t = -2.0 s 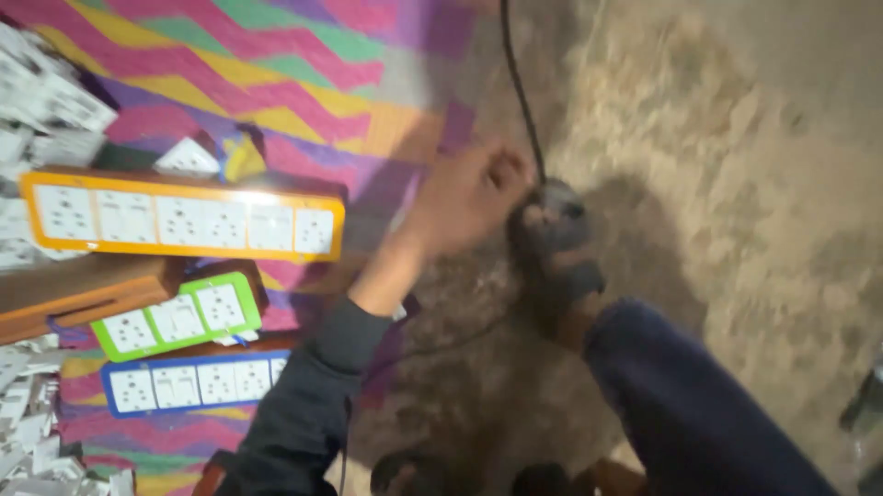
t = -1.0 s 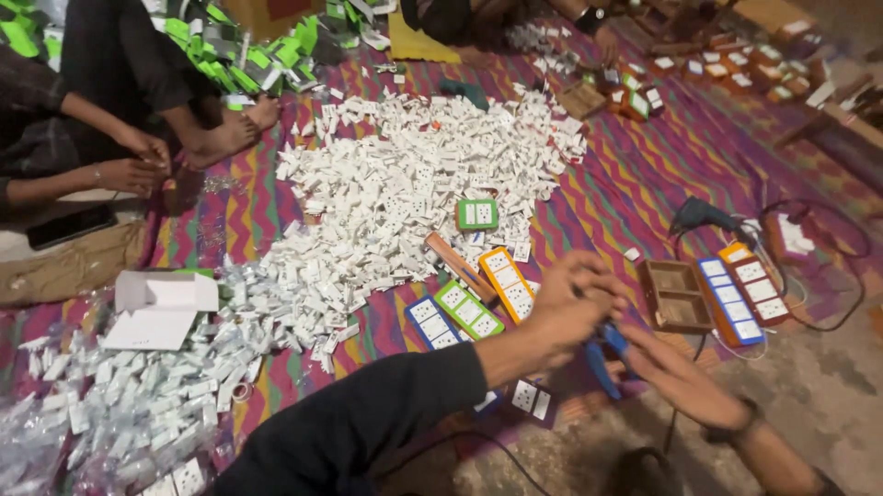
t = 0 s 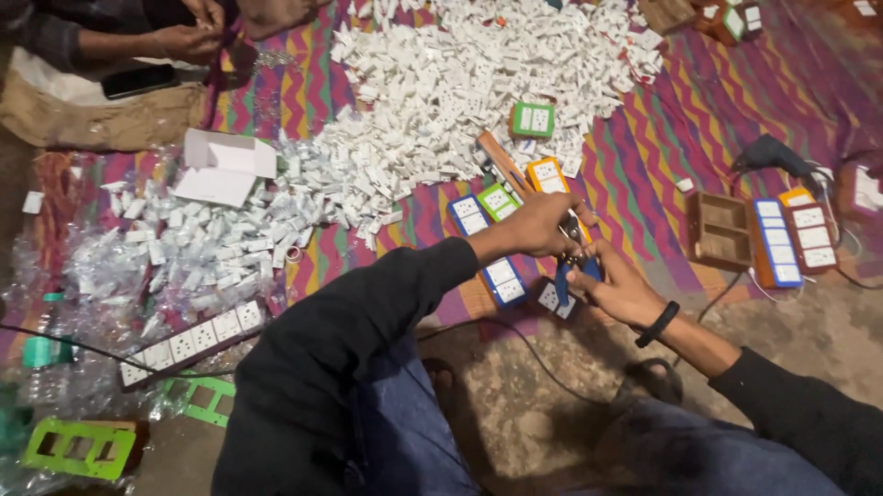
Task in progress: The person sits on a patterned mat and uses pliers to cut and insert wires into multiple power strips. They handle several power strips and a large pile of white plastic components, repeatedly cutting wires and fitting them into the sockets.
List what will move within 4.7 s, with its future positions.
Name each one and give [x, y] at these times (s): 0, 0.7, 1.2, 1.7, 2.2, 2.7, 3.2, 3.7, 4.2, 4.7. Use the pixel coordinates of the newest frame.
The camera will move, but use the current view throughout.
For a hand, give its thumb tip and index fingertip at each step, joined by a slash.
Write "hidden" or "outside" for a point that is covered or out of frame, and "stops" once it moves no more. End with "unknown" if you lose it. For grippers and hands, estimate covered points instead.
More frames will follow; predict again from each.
blue-handled pliers: [574, 254] [581, 256] [555, 274] [601, 274] [623, 230] [630, 250] [625, 255] [625, 258] [627, 262] [613, 275]
left hand: [577, 254]/[587, 221] [582, 260]/[577, 237] [540, 282]/[547, 273] [575, 272]/[569, 265] [617, 236]/[601, 232] [634, 243]/[631, 248] [624, 243]/[620, 232] [624, 246]/[619, 236] [624, 249]/[624, 233] [613, 267]/[594, 245]
right hand: [570, 278]/[581, 266] [576, 277]/[591, 255] [590, 292]/[582, 274] [600, 288]/[597, 279] [612, 252]/[606, 245] [601, 278]/[591, 265] [612, 289]/[596, 279] [616, 290]/[592, 273] [610, 292]/[587, 258] [605, 293]/[597, 280]

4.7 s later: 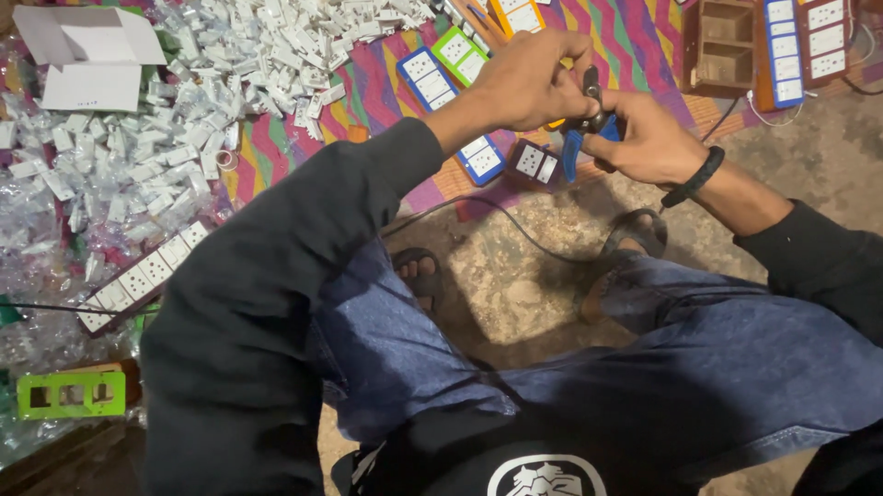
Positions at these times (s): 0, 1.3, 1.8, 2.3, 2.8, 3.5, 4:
left hand: [590, 108]/[566, 83] [580, 128]/[584, 100] [581, 107]/[583, 81] [588, 100]/[579, 91] [589, 90]/[579, 83] [594, 104]/[588, 80] [564, 153]/[572, 109]
right hand: [581, 143]/[572, 128] [572, 167]/[590, 158] [578, 147]/[593, 150] [578, 137]/[576, 138] [584, 136]/[582, 116] [591, 136]/[574, 107] [582, 136]/[567, 105]

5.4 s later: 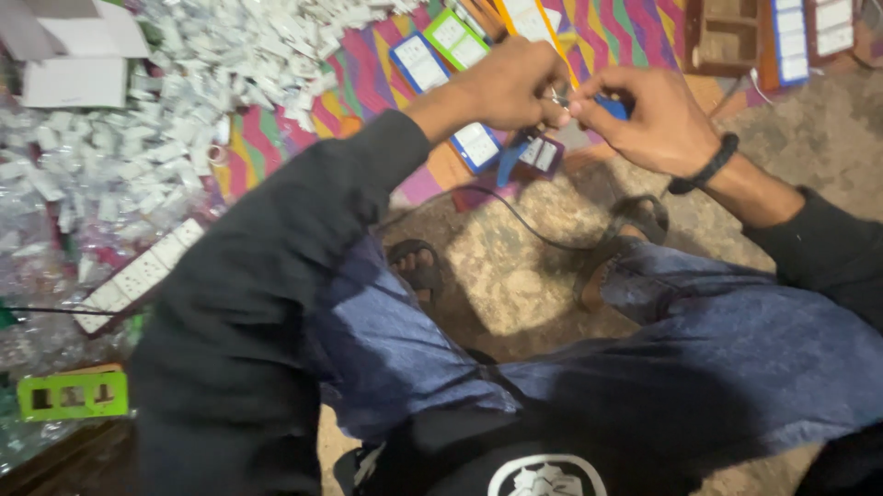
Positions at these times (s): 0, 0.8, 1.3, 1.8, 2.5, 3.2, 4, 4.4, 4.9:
blue-handled pliers: [555, 105] [574, 90] [571, 84] [572, 92] [588, 66] [604, 43] [611, 53] stops
left hand: [559, 126]/[546, 100] [587, 92]/[570, 88] [574, 87]/[551, 84] [571, 99]/[556, 89] [592, 78]/[599, 53] [609, 42]/[614, 14] [611, 60]/[617, 28] [609, 44]/[626, 19] [622, 43]/[621, 18]
right hand: [579, 113]/[584, 108] [591, 75]/[597, 81] [591, 83]/[597, 79] [592, 80]/[593, 82] [604, 59]/[614, 61] [613, 30]/[617, 47] [606, 53]/[592, 80] [613, 37]/[595, 70] [618, 34]/[594, 58]

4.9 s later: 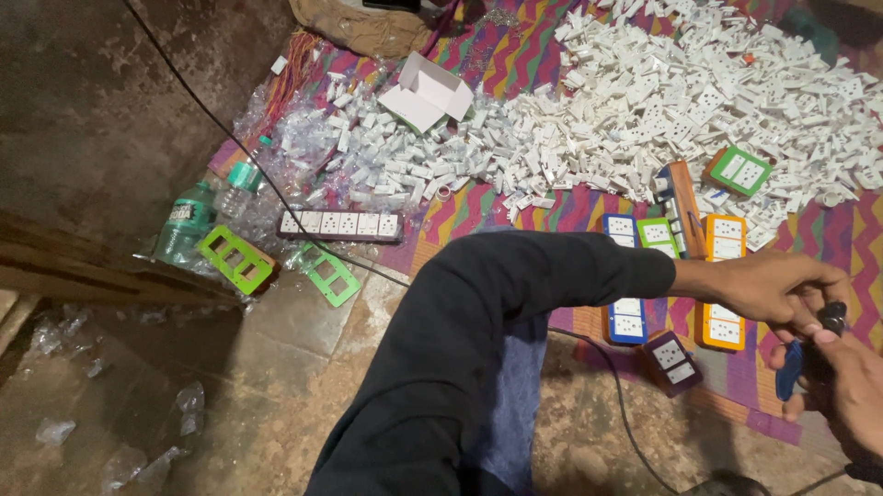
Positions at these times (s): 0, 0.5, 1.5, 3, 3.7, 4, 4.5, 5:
blue-handled pliers: [817, 342] [826, 341] [834, 335] [844, 351] [843, 365] [838, 355] stops
left hand: [829, 339]/[837, 322] [833, 337]/[844, 319] [829, 334]/[849, 316] [840, 410]/[825, 393] [842, 352]/[851, 338] [838, 342]/[851, 331] [835, 326]/[852, 317] [836, 333]/[867, 323]
right hand: [823, 332]/[785, 335] [834, 331]/[798, 339] [840, 339]/[849, 354] [854, 347]/[868, 368] [853, 357]/[871, 377] [838, 363]/[847, 366] [793, 370]/[807, 389] [805, 359]/[794, 365]

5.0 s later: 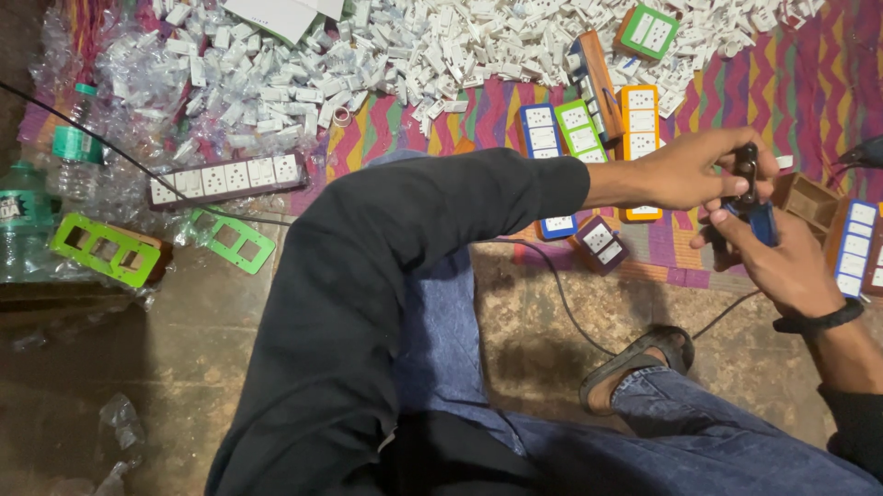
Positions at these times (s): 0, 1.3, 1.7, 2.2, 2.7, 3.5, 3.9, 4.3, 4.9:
blue-handled pliers: [745, 200] [710, 216] [712, 220] [716, 223] [729, 227] [729, 205] [668, 194] [686, 193] [728, 176]
left hand: [741, 184]/[767, 168] [710, 205]/[721, 195] [710, 205]/[721, 199] [711, 205]/[734, 201] [719, 223]/[738, 214] [718, 180]/[739, 172] [666, 173]/[680, 154] [697, 170]/[699, 162] [749, 159]/[760, 145]
right hand: [716, 215]/[706, 221] [686, 242]/[692, 245] [687, 241]/[702, 234] [695, 237]/[703, 217] [706, 228]/[726, 226] [699, 211]/[714, 201] [652, 195]/[647, 189] [681, 194]/[675, 185] [696, 174]/[701, 166]

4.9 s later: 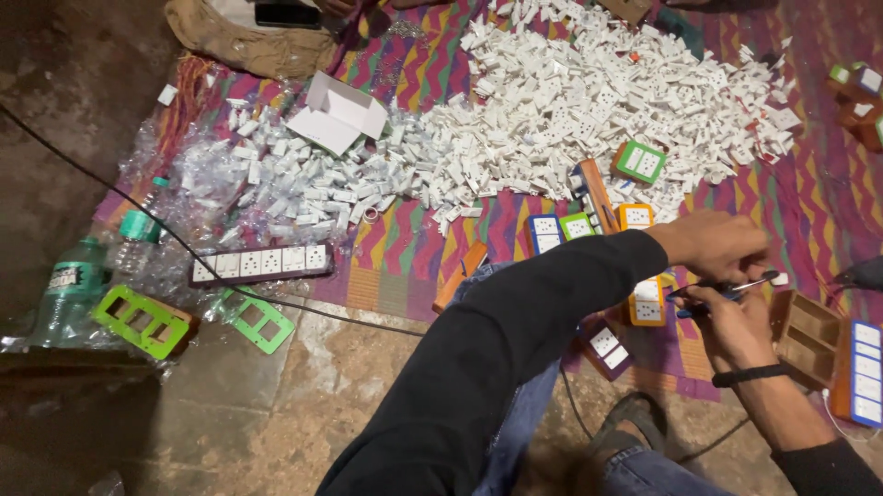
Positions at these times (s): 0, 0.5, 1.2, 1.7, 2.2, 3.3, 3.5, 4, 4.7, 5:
blue-handled pliers: [723, 292] [707, 293] [714, 290] [707, 289] [706, 289] [730, 286] [744, 291] [760, 280] [765, 278] [756, 287]
left hand: [740, 278]/[748, 267] [728, 271]/[730, 255] [733, 281]/[722, 263] [717, 278]/[704, 265] [714, 275]/[714, 257] [748, 267]/[734, 258] [764, 266]/[744, 258] [768, 260]/[758, 259] [765, 261]/[777, 261] [751, 262]/[763, 260]
right hand: [693, 288]/[697, 281] [689, 291]/[695, 276] [702, 296]/[700, 281] [691, 301]/[704, 294] [696, 304]/[719, 282] [704, 291]/[712, 285] [717, 289]/[715, 298] [723, 287]/[730, 296] stops

